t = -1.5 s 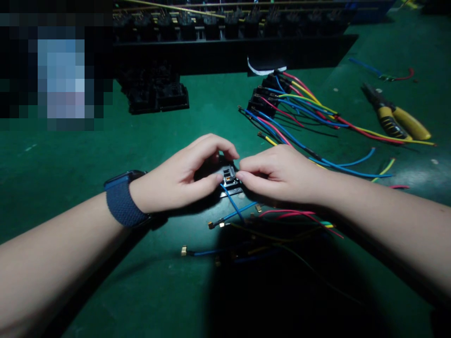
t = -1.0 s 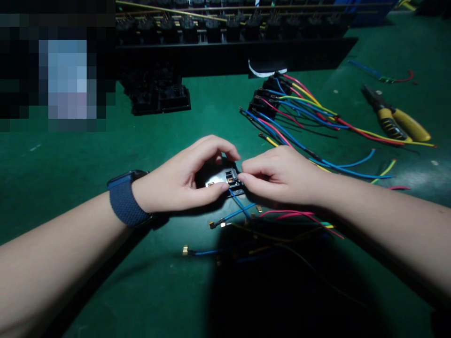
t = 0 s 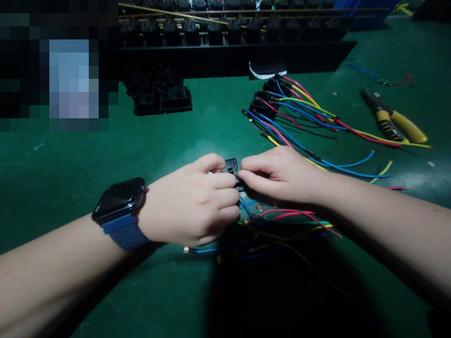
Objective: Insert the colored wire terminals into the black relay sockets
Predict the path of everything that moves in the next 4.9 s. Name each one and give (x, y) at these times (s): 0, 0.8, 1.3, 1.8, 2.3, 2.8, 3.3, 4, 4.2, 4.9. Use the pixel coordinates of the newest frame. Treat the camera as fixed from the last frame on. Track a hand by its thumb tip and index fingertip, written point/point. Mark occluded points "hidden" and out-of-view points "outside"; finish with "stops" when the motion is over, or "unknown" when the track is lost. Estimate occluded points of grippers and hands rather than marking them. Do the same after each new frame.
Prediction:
left hand: (230, 220)/(219, 223) (232, 192)/(235, 189) (228, 191)/(229, 188) (219, 185)/(230, 186) (218, 177)/(228, 182) (219, 177)/(228, 181) (219, 177)/(229, 182) (221, 175)/(230, 181) stops
right hand: (240, 177)/(262, 185) (250, 202)/(255, 195) (252, 200)/(260, 196) (257, 200)/(267, 197) (261, 201)/(268, 199) (253, 198)/(266, 194) (247, 193)/(266, 190) (245, 191)/(263, 190) stops

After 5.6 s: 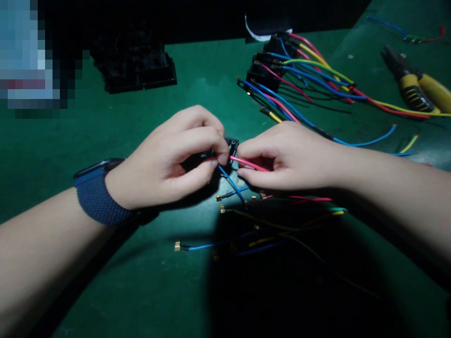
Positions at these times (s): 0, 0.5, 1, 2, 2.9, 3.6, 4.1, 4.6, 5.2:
right hand: (245, 174)/(261, 175) (240, 172)/(262, 172) (238, 171)/(262, 173) (239, 170)/(263, 173) (241, 168)/(261, 173) (243, 168)/(263, 172) (242, 167)/(264, 173) (239, 169)/(265, 171) (238, 168)/(259, 172)

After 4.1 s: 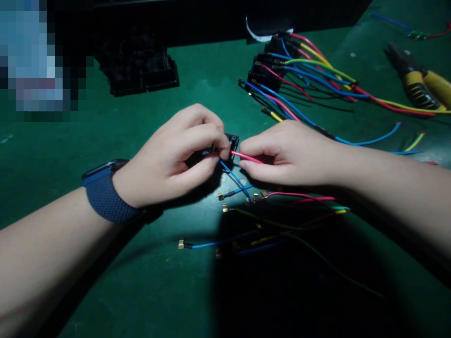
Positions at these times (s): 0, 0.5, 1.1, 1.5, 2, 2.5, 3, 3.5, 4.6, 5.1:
black relay socket with blue lead: (232, 145) (233, 145) (233, 146) (233, 146) (233, 146) (233, 146) (232, 145) (229, 146) (222, 161) (213, 158)
left hand: (217, 158)/(226, 161) (219, 157)/(227, 161) (220, 159)/(226, 160) (220, 158)/(225, 159) (220, 157)/(225, 158) (220, 160)/(226, 159) (219, 159)/(228, 162) (211, 155)/(227, 152) (220, 166)/(229, 150) (225, 164)/(227, 148)
right hand: (244, 167)/(265, 172) (241, 168)/(266, 171) (239, 168)/(261, 171) (240, 167)/(261, 172) (240, 167)/(259, 172) (239, 169)/(261, 173) (242, 169)/(266, 172) (240, 167)/(265, 173) (240, 170)/(247, 168) (243, 194)/(244, 187)

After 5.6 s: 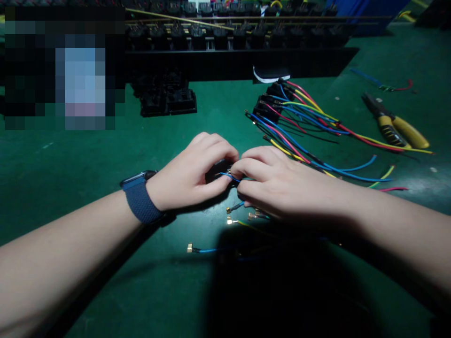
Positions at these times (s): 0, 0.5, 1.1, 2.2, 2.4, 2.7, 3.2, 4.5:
black relay socket with blue lead: (224, 175) (228, 177) (227, 178) (232, 183) stops
blue wire with brass terminal: (240, 205) (261, 141) (246, 157) (241, 173) stops
left hand: (233, 179)/(235, 166) (234, 183)/(238, 172) (237, 184)/(240, 178) (231, 176)/(234, 176) stops
right hand: (244, 197)/(243, 195) (264, 153)/(259, 156) (252, 165)/(244, 163) (245, 182)/(247, 184) stops

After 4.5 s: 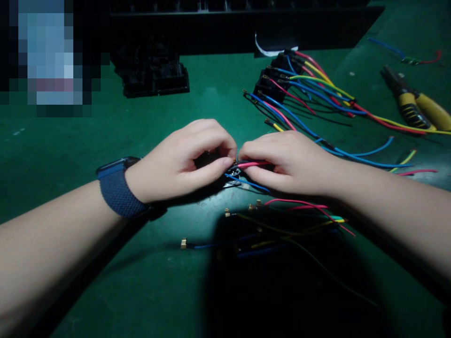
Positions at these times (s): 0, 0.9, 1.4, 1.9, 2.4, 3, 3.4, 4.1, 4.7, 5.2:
blue wire with brass terminal: (238, 160) (239, 160) (239, 161) (239, 161) (240, 161) (245, 152) (241, 158) (242, 163) stops
left hand: (235, 165)/(235, 163) (236, 165)/(234, 161) (239, 166)/(235, 163) (238, 167)/(235, 162) (237, 167)/(236, 164) (238, 188)/(236, 163) (238, 193)/(238, 157) (238, 194)/(235, 170) (237, 181)/(236, 171) (236, 173)/(232, 171)
right hand: (245, 171)/(247, 174) (246, 170)/(247, 173) (246, 169)/(247, 172) (245, 170)/(248, 173) (242, 172)/(243, 173) (248, 161)/(259, 170) (245, 168)/(252, 176) (246, 170)/(260, 178) (245, 173)/(264, 183) (245, 171)/(256, 177)

